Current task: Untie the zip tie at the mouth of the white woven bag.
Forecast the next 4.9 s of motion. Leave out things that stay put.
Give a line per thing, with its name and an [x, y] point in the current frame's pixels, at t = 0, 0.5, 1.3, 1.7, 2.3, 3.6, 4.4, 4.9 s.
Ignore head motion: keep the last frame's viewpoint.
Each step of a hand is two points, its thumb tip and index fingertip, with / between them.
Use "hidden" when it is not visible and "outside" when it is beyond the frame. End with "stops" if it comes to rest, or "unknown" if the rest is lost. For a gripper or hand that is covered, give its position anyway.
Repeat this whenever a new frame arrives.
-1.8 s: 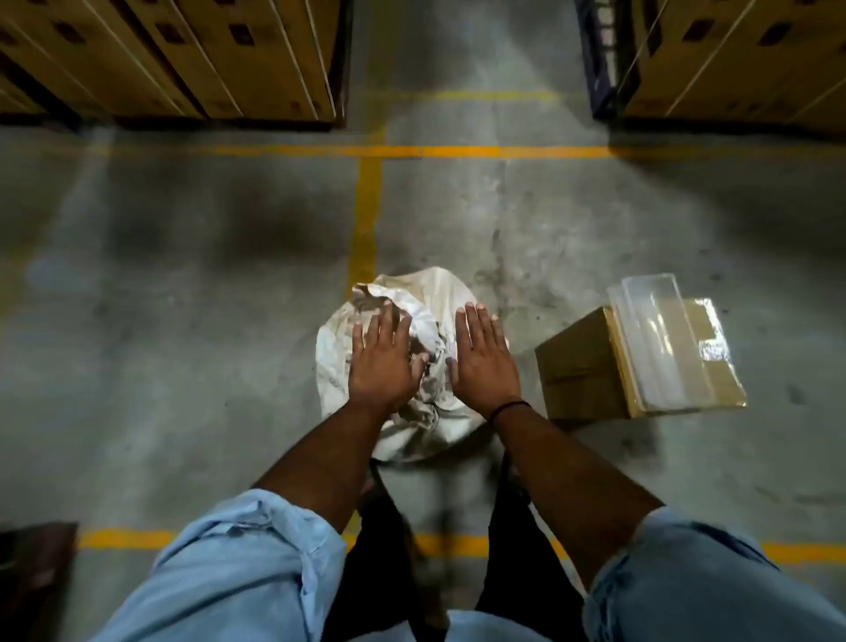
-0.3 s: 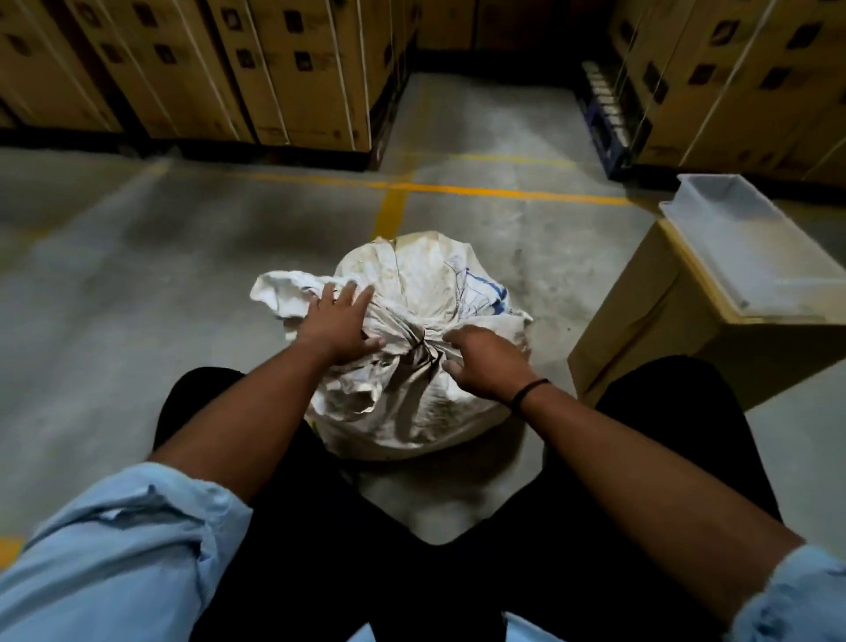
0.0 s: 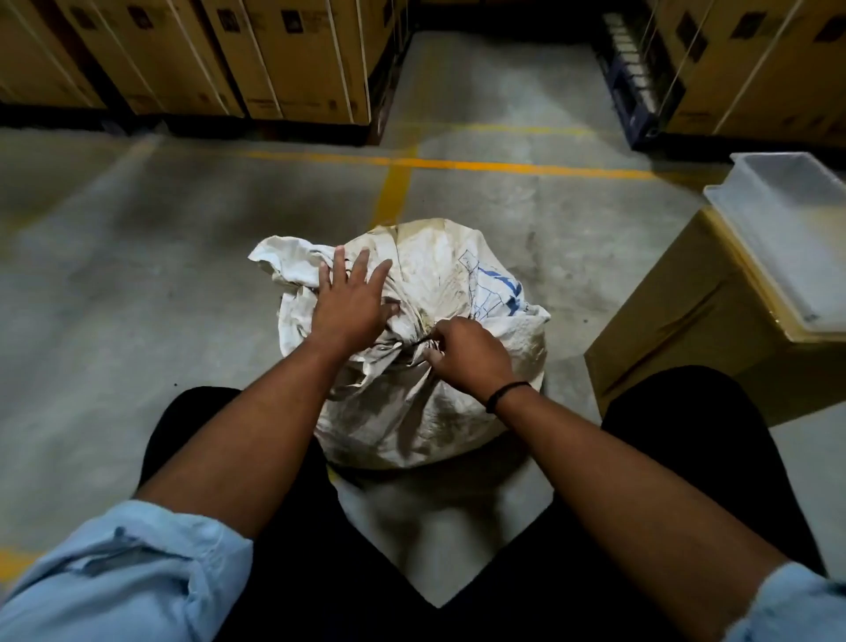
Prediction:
white woven bag: [412, 344] [416, 336] [398, 332] [405, 324] stops
black zip tie: [423, 340] [422, 335] [426, 313] [432, 317] [426, 320] [423, 324] [423, 328] [422, 334]
left hand: [396, 302]/[384, 258] [403, 289]/[404, 255] [422, 322]/[406, 274] [420, 305]/[405, 279] [417, 326]/[413, 328] [407, 329]/[420, 321] [416, 328]/[420, 319] [416, 333]/[406, 325]
right hand: [429, 350]/[439, 347] [431, 332]/[435, 334] [441, 314]/[415, 289] [441, 302]/[412, 294] [424, 319]/[402, 297] [434, 320]/[410, 298] [423, 320]/[410, 305] [429, 330]/[411, 310]

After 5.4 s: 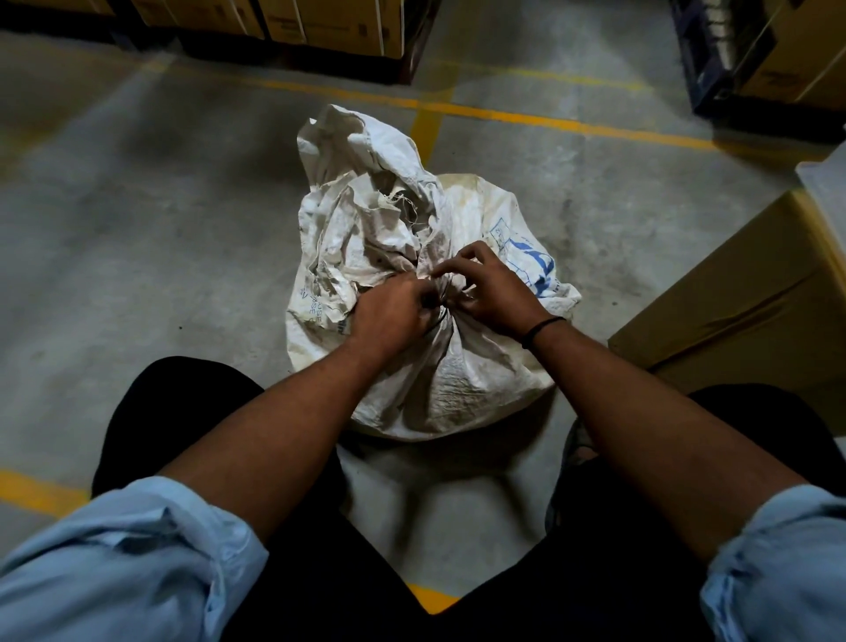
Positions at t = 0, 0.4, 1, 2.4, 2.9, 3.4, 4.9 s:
left hand: [436, 305]/[436, 295] [438, 306]/[432, 296] [447, 305]/[434, 298] [456, 311]/[433, 303] [437, 305]/[428, 311] [433, 308]/[424, 311] [431, 303]/[423, 291]
right hand: [448, 302]/[434, 275] [448, 302]/[433, 277] [456, 301]/[463, 297] [448, 308]/[458, 305] [449, 304]/[461, 303] [449, 300]/[461, 302] [454, 302]/[461, 309]

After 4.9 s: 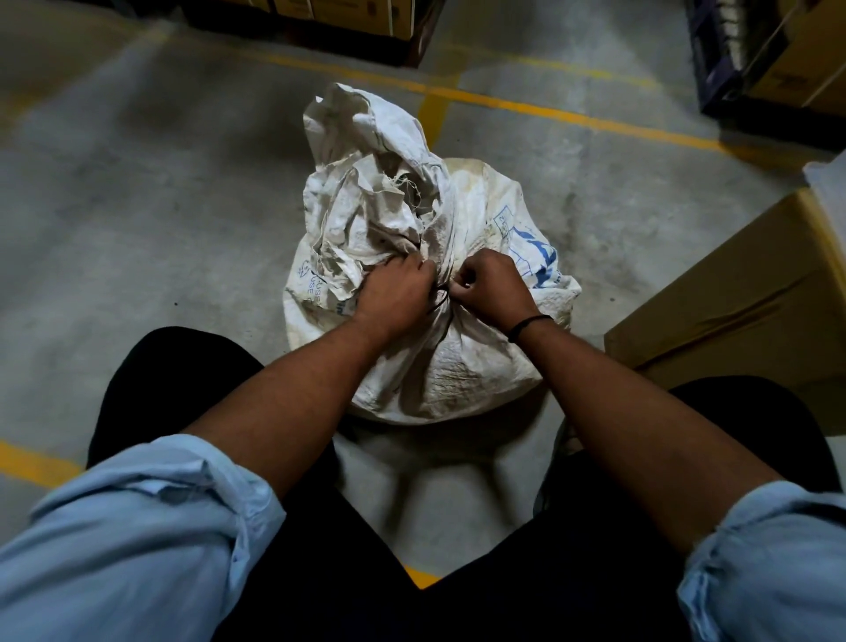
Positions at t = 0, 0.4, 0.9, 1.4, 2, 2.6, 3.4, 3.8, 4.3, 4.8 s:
black zip tie: [442, 291] [440, 284] [444, 282] [441, 281] [443, 279] [441, 279] [447, 277] [463, 271] [555, 221] outside
left hand: [433, 286]/[425, 274] [435, 291]/[435, 279] [432, 283]/[425, 271] [434, 296]/[428, 286] [428, 283]/[423, 280] [438, 298]/[428, 289] [451, 250]/[439, 274] [458, 282]/[474, 258] [544, 225]/[539, 231] [804, 140]/[790, 160]
right hand: [456, 287]/[462, 294] [456, 282]/[464, 289] [457, 283]/[464, 289] [455, 283]/[463, 288] [447, 279]/[465, 285] [450, 281]/[466, 289] [446, 287]/[471, 292] [472, 279]/[489, 287] [591, 216]/[602, 213] [835, 234]/[830, 216]

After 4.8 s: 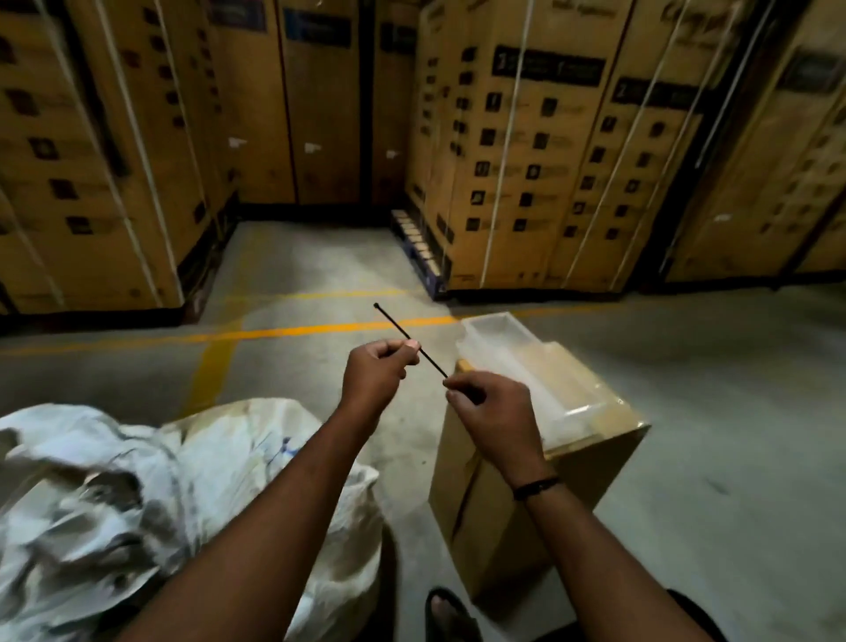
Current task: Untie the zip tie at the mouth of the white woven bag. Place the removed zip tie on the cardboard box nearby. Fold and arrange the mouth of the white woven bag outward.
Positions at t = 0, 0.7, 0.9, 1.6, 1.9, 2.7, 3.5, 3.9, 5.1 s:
white woven bag: [192, 516] [192, 516] [192, 516] [192, 516] [192, 516] [166, 565] [171, 563] [183, 564] [205, 544]
black zip tie: [412, 342] [547, 346] [544, 343] [535, 358] hidden hidden hidden hidden hidden
left hand: [415, 342]/[417, 352] [516, 314]/[530, 309] [511, 317]/[525, 316] [316, 415]/[325, 416] [174, 459]/[186, 453] [150, 460]/[134, 449] [179, 514]/[165, 507] [222, 476]/[206, 449] [244, 509]/[198, 411]
right hand: [452, 390]/[444, 381] [573, 351]/[569, 349] [566, 350]/[562, 347] [356, 443]/[360, 447] [257, 472]/[256, 475] [166, 486]/[145, 422] [254, 499]/[242, 418] [251, 491]/[212, 420] [303, 470]/[316, 478]

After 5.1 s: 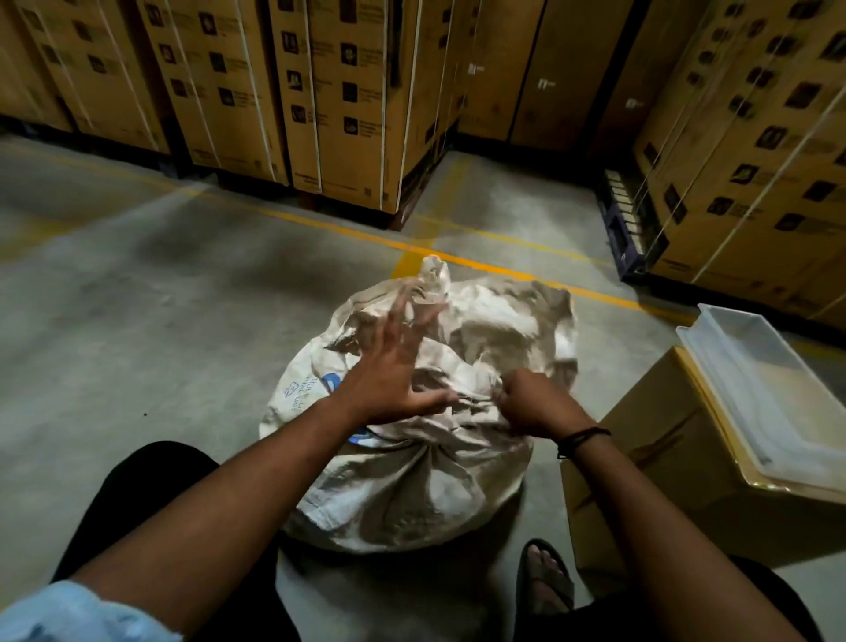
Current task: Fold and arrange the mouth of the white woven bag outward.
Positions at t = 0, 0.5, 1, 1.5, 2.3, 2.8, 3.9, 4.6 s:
left hand: [456, 398]/[445, 308] [416, 389]/[449, 355] [463, 411]/[491, 338] [410, 364]/[400, 358] [397, 366]/[429, 343] [421, 403]/[440, 374] [418, 394]/[442, 328] [421, 398]/[444, 375]
right hand: [497, 391]/[505, 402] [510, 448]/[505, 354] [461, 406]/[460, 407] [475, 399]/[482, 348] [474, 386]/[461, 336] [488, 392]/[479, 365] [495, 360]/[492, 340] [464, 417]/[459, 369]

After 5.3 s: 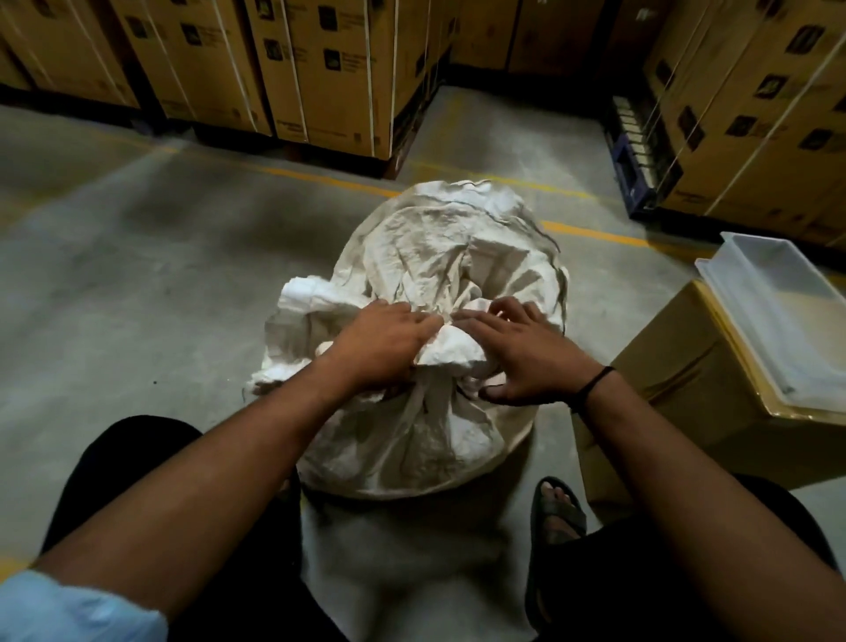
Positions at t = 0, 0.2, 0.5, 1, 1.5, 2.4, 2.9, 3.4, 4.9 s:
white woven bag: [423, 347] [428, 348] [431, 348] [420, 347] [404, 276] [398, 323] [396, 339] [410, 334] [411, 352]
left hand: [413, 360]/[438, 318] [420, 370]/[439, 331] [462, 349]/[445, 309] [410, 334]/[417, 312] [392, 225]/[393, 222] [409, 310]/[358, 310] [397, 345]/[446, 330] [373, 319]/[406, 310] [389, 368]/[416, 348]
right hand: [479, 389]/[455, 321] [485, 381]/[482, 333] [488, 352]/[496, 317] [469, 382]/[469, 305] [499, 306]/[495, 278] [475, 318]/[481, 280] [464, 382]/[453, 317] [528, 319]/[522, 286] [467, 386]/[448, 329]

